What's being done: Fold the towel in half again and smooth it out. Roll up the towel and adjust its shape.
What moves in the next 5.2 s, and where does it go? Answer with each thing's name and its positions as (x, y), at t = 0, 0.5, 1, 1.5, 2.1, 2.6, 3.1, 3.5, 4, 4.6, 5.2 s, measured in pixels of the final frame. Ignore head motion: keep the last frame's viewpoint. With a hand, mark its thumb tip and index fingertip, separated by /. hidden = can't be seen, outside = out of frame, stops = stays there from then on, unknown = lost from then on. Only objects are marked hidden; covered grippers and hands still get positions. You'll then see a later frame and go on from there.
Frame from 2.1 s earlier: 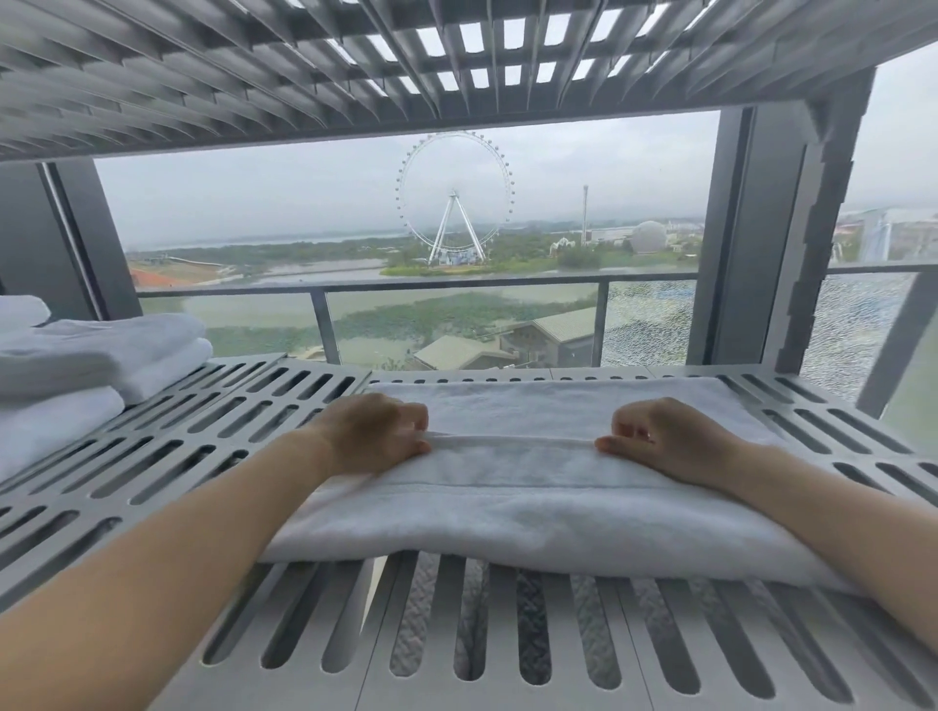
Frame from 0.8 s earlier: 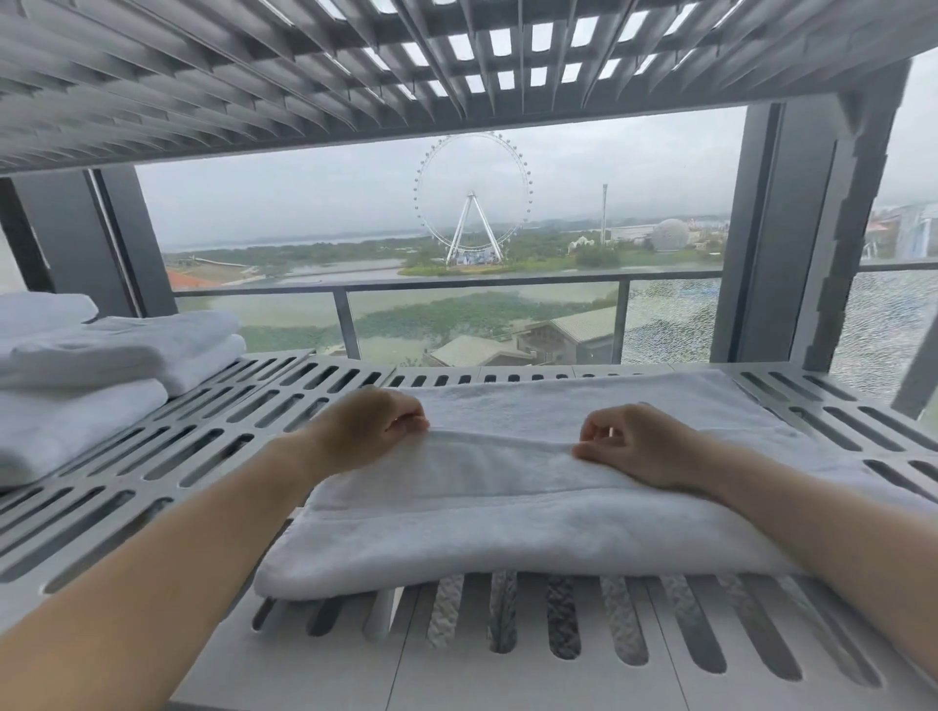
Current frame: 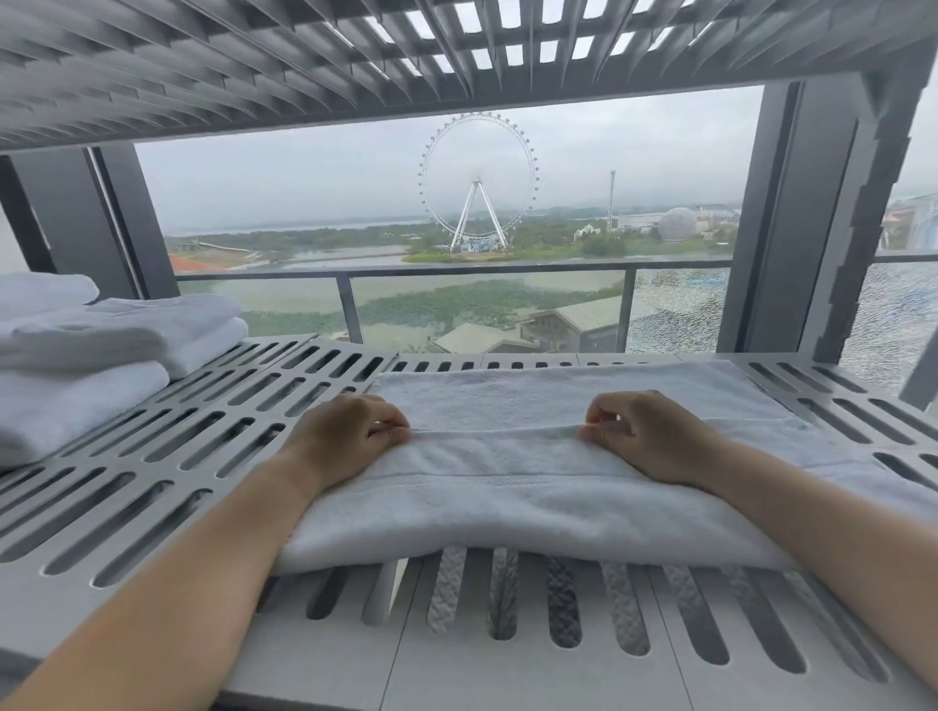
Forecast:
white towel: (560, 462) (573, 458) (595, 461) (592, 459) (582, 451) (582, 451) (559, 447) (556, 446) (557, 441) (579, 446) (597, 468)
left hand: (408, 430)/(409, 424) (519, 429)/(532, 421) (573, 432)/(561, 429) (568, 422)/(557, 424) (555, 421)/(559, 400) (573, 386)/(584, 364) (526, 357)/(521, 348) (517, 364)/(511, 352) (502, 363)/(491, 352) (449, 365)/(473, 364) (406, 470)/(431, 462)
right hand: (581, 430)/(590, 431) (582, 427)/(591, 428) (663, 401)/(722, 420) (671, 394)/(710, 422) (649, 405)/(628, 382) (603, 371)/(584, 356) (584, 356)/(582, 353) (587, 360)/(582, 344) (591, 358)/(592, 355) (658, 370)/(640, 360) (766, 445)/(738, 442)

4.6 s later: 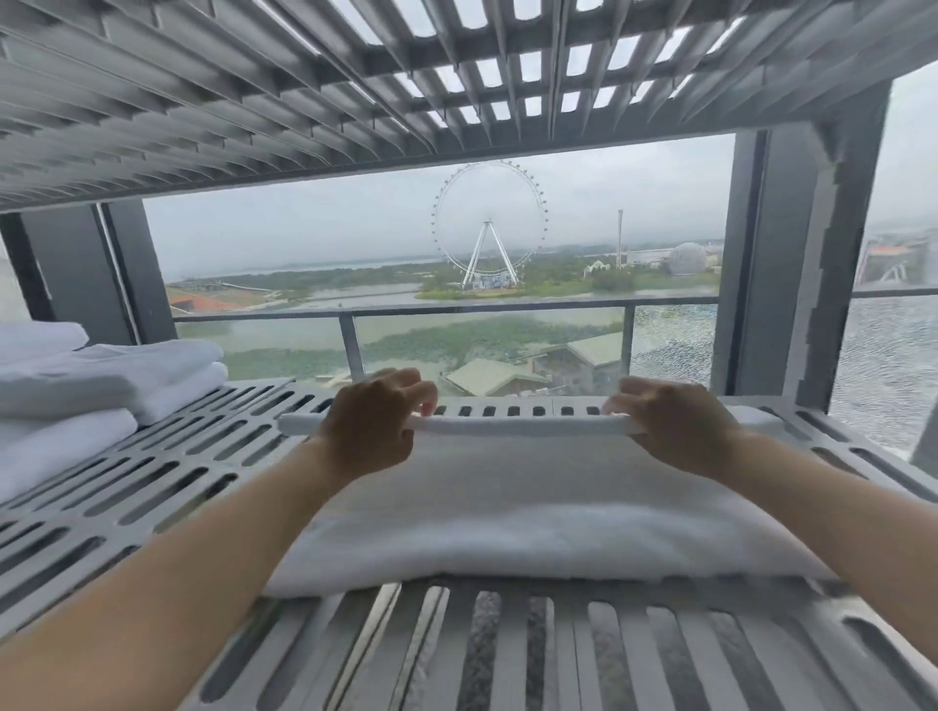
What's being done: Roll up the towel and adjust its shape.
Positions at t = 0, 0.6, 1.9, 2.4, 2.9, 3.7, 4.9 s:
white towel: (535, 501) (538, 530) (539, 472) (534, 470) (536, 469) (530, 469) (512, 474)
left hand: (398, 416)/(422, 414) (329, 533)/(353, 525) (436, 496)/(435, 476) (544, 505)/(538, 481) (559, 501)/(548, 479) (627, 492)/(635, 470) (667, 458)/(660, 428)
right hand: (618, 420)/(601, 408) (723, 506)/(692, 502) (653, 495)/(633, 485) (669, 513)/(638, 477) (731, 494)/(669, 474) (727, 506)/(713, 501) (662, 448)/(674, 423)

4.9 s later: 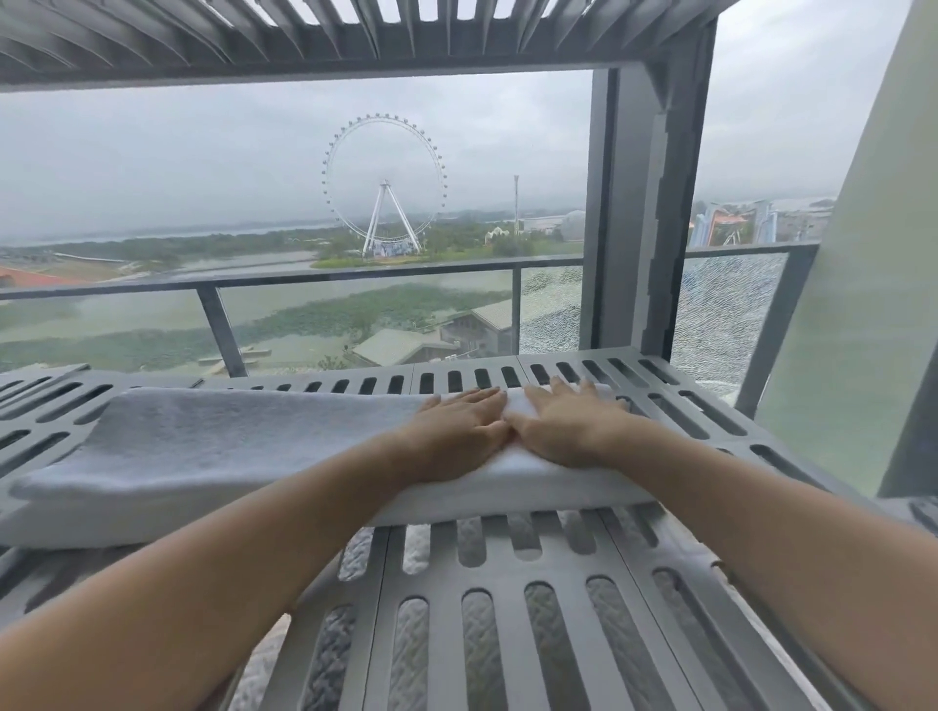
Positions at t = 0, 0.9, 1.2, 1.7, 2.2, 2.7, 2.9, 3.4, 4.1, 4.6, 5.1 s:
white towel: (352, 454) (380, 453) (347, 459) (290, 455) (292, 459) (288, 460) (277, 463) (370, 456) (345, 463) (364, 467) (364, 467)
left hand: (510, 419)/(509, 387) (221, 444)/(240, 393) (141, 483)/(194, 425) (94, 516)/(154, 465) (65, 501)/(106, 469) (49, 514)/(64, 495) (21, 529)/(51, 512) (218, 424)/(246, 396) (215, 438)/(239, 400) (210, 478)/(246, 423) (315, 476)/(327, 429)
right hand: (506, 409)/(524, 380) (216, 427)/(240, 394) (194, 437)/(217, 400) (110, 518)/(147, 458) (141, 478)/(144, 458) (168, 504)/(135, 470) (170, 505)/(126, 487) (216, 441)/(261, 395) (182, 467)/(238, 405) (244, 459)/(278, 410) (366, 465)/(381, 422)

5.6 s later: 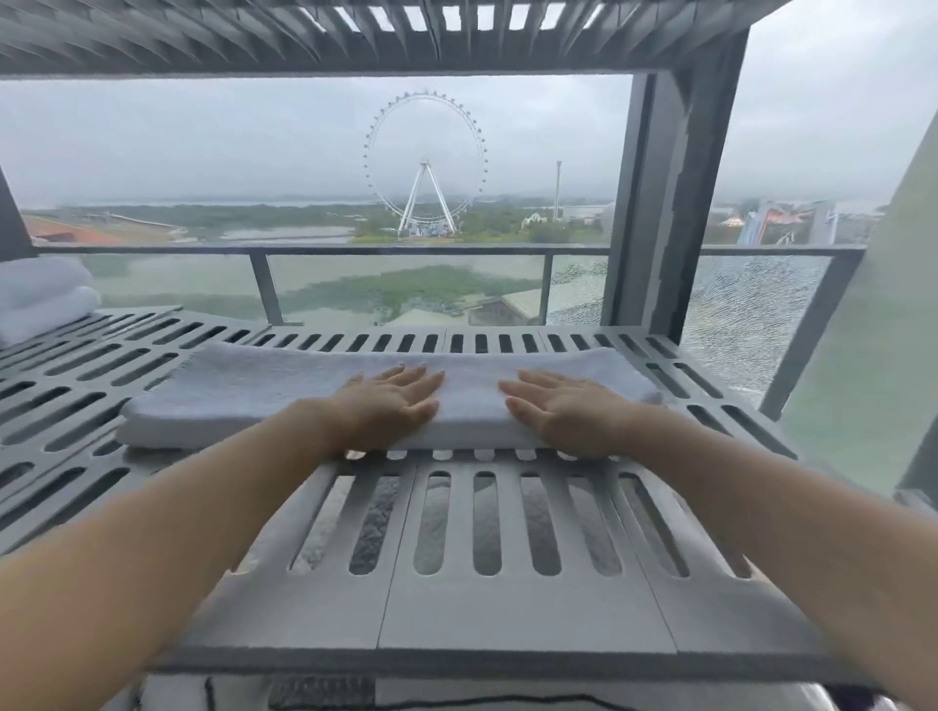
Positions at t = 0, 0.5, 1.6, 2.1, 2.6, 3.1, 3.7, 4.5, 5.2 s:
white towel: (403, 396) (401, 399) (409, 398) (409, 395) (404, 398) (404, 398) (324, 381) (302, 370) (269, 380)
left hand: (432, 401)/(441, 371) (536, 445)/(533, 379) (566, 427)/(565, 388) (511, 369)/(514, 374) (448, 390)/(453, 365) (401, 389)/(413, 370) (341, 335)/(333, 248) (273, 299)/(293, 278) (177, 333)/(218, 319)
right hand: (506, 399)/(497, 378) (541, 396)/(531, 391) (617, 407)/(559, 395) (607, 365)/(605, 366) (581, 391)/(605, 377) (575, 403)/(607, 383) (303, 328)/(310, 208) (372, 363)/(378, 310) (368, 370)/(356, 339)

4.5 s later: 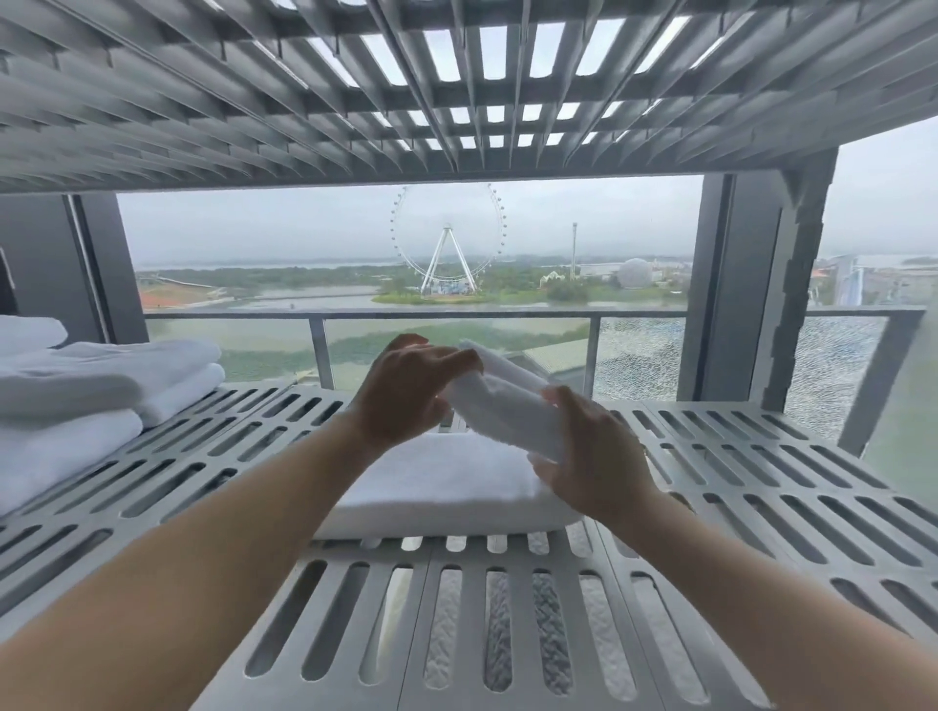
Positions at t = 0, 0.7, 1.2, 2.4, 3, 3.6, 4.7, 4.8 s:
white towel: (469, 457) (425, 464) (416, 493) (429, 464) (417, 462) (419, 462) (410, 461) (404, 463)
left hand: (447, 390)/(472, 371) (355, 421)/(393, 408) (343, 503)/(340, 475) (337, 525)/(337, 516) (306, 514)/(313, 514) (321, 514)/(297, 471) (312, 493)/(322, 462) (316, 493)/(324, 458)
right hand: (539, 452)/(544, 400) (524, 456)/(508, 424) (519, 467)/(478, 429) (384, 456)/(383, 442) (348, 481)/(358, 455) (334, 489)/(351, 462) (345, 486)/(343, 461) (390, 506)/(374, 467)

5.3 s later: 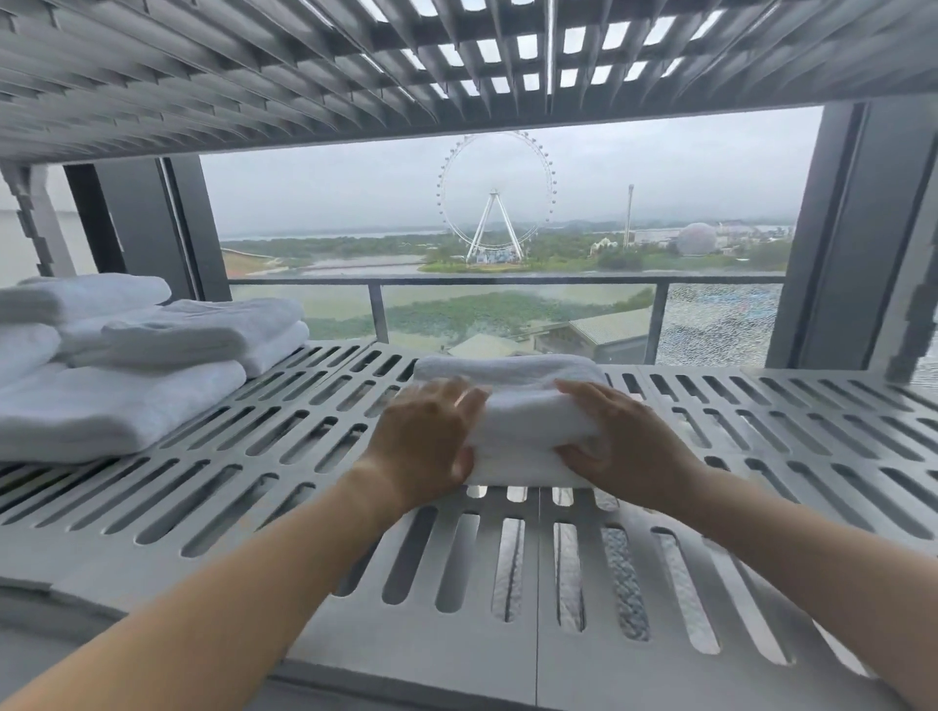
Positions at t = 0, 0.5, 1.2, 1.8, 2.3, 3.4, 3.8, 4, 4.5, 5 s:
white towel: (510, 419) (512, 417) (525, 421) (506, 420) (511, 420) (503, 426) (511, 419) (511, 422) (525, 435) (524, 430)
left hand: (469, 440)/(484, 388) (465, 432)/(490, 386) (466, 429)/(503, 396) (414, 436)/(432, 427) (483, 464)/(471, 404) (464, 459)/(463, 415) (467, 468)/(452, 415) (482, 467)/(454, 424) (518, 404)/(508, 378) (490, 404)/(499, 394)
right hand: (563, 446)/(554, 383) (577, 445)/(565, 380) (613, 439)/(595, 376) (606, 441)/(593, 397) (606, 434)/(593, 393) (571, 445)/(538, 387) (580, 445)/(562, 416) (557, 464)/(545, 423) (518, 399)/(510, 374) (534, 373)/(521, 375)

